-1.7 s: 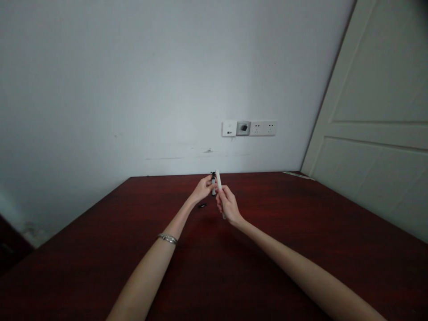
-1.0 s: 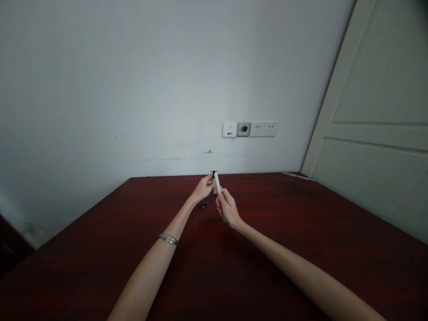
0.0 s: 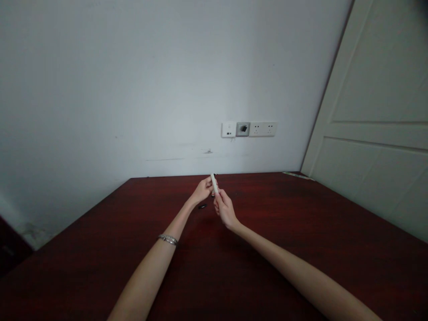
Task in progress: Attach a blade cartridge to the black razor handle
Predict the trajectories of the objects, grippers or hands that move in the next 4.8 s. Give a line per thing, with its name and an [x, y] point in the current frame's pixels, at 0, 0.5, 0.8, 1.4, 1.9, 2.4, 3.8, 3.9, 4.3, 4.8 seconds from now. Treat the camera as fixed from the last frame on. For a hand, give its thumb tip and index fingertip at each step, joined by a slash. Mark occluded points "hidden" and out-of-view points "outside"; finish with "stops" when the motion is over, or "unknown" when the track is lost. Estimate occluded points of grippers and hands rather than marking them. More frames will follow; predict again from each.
white toothbrush: [218, 197] [219, 196] [219, 195] [219, 196] [218, 197] [218, 197] [222, 193] [221, 196] [222, 197] [230, 178]
right hand: [216, 193]/[213, 196] [217, 191]/[215, 195] [217, 191]/[215, 195] [217, 192]/[214, 195] [216, 193]/[213, 195] [216, 191]/[214, 195] [220, 190]/[217, 194] [219, 192]/[216, 195] [219, 193]/[216, 196] [229, 176]/[225, 179]

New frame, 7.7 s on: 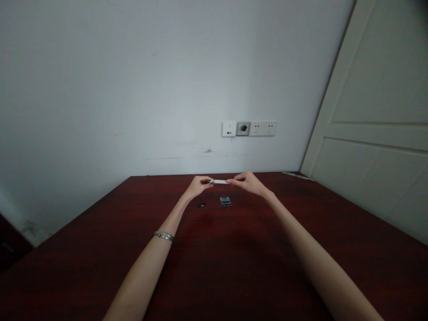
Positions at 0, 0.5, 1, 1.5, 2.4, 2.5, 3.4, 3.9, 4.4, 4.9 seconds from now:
white toothbrush: [233, 182] [235, 181] [238, 180] [233, 178] [231, 178] [229, 179] [225, 186] [222, 189] [222, 194] [217, 196]
right hand: [228, 182]/[234, 189] [229, 181]/[234, 189] [234, 178]/[239, 186] [225, 177]/[229, 179] [225, 177]/[228, 179] [223, 178]/[226, 180] [219, 178]/[218, 181] [216, 178]/[215, 183] [217, 181]/[215, 186] [213, 185]/[213, 191]

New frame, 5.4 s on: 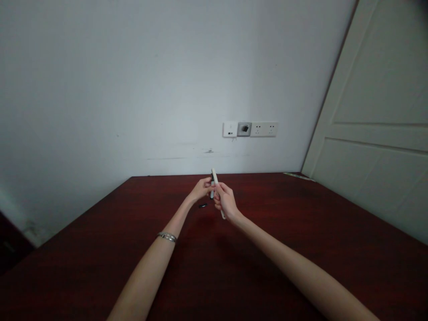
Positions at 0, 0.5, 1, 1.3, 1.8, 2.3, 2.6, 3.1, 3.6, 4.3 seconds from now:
white toothbrush: [219, 193] [227, 181] [232, 184] [236, 182] [239, 179] [231, 176] [238, 176] [240, 176] [227, 187] [225, 196]
right hand: [214, 185]/[214, 190] [225, 177]/[225, 187] [222, 182]/[229, 190] [228, 181]/[234, 189] [231, 178]/[236, 187] [220, 174]/[228, 182] [227, 173]/[233, 181] [232, 173]/[236, 181] [220, 177]/[221, 183] [217, 183]/[218, 190]

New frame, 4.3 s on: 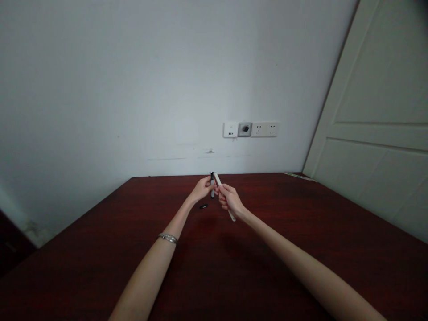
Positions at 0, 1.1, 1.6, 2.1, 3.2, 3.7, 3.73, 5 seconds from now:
white toothbrush: [225, 197] [239, 179] [237, 183] [241, 181] [239, 176] [234, 189] [233, 188] [223, 197]
right hand: [218, 183]/[219, 191] [231, 174]/[234, 185] [226, 181]/[232, 189] [228, 179]/[234, 186] [225, 176]/[230, 180] [226, 177]/[224, 181] [225, 177]/[223, 181] [217, 184]/[215, 191]

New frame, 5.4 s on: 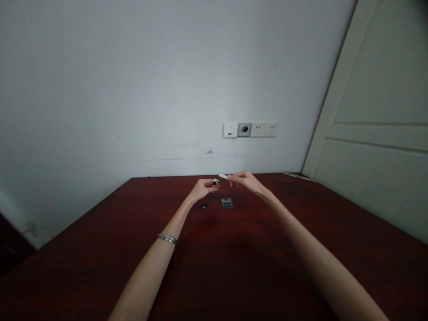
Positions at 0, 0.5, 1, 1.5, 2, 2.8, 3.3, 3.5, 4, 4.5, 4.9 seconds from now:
white toothbrush: [237, 181] [242, 182] [244, 181] [236, 179] [240, 177] [226, 186] [224, 187] [227, 187] [234, 181] [234, 186] [229, 203]
left hand: [219, 189]/[219, 187] [218, 190]/[218, 187] [218, 189]/[218, 187] [220, 190]/[218, 187] [219, 187]/[219, 184] [223, 188]/[221, 185] [218, 189]/[217, 184] [217, 188]/[216, 184] [216, 185]/[213, 183] [215, 184]/[212, 183] [214, 181]/[211, 181]
right hand: [228, 176]/[232, 187] [227, 181]/[232, 189] [230, 180]/[236, 188] [223, 178]/[225, 182] [233, 172]/[232, 183] [223, 178]/[222, 188] [221, 184]/[219, 189] [222, 183]/[220, 188] [232, 176]/[229, 182] [228, 180]/[229, 186] [225, 195]/[225, 196]

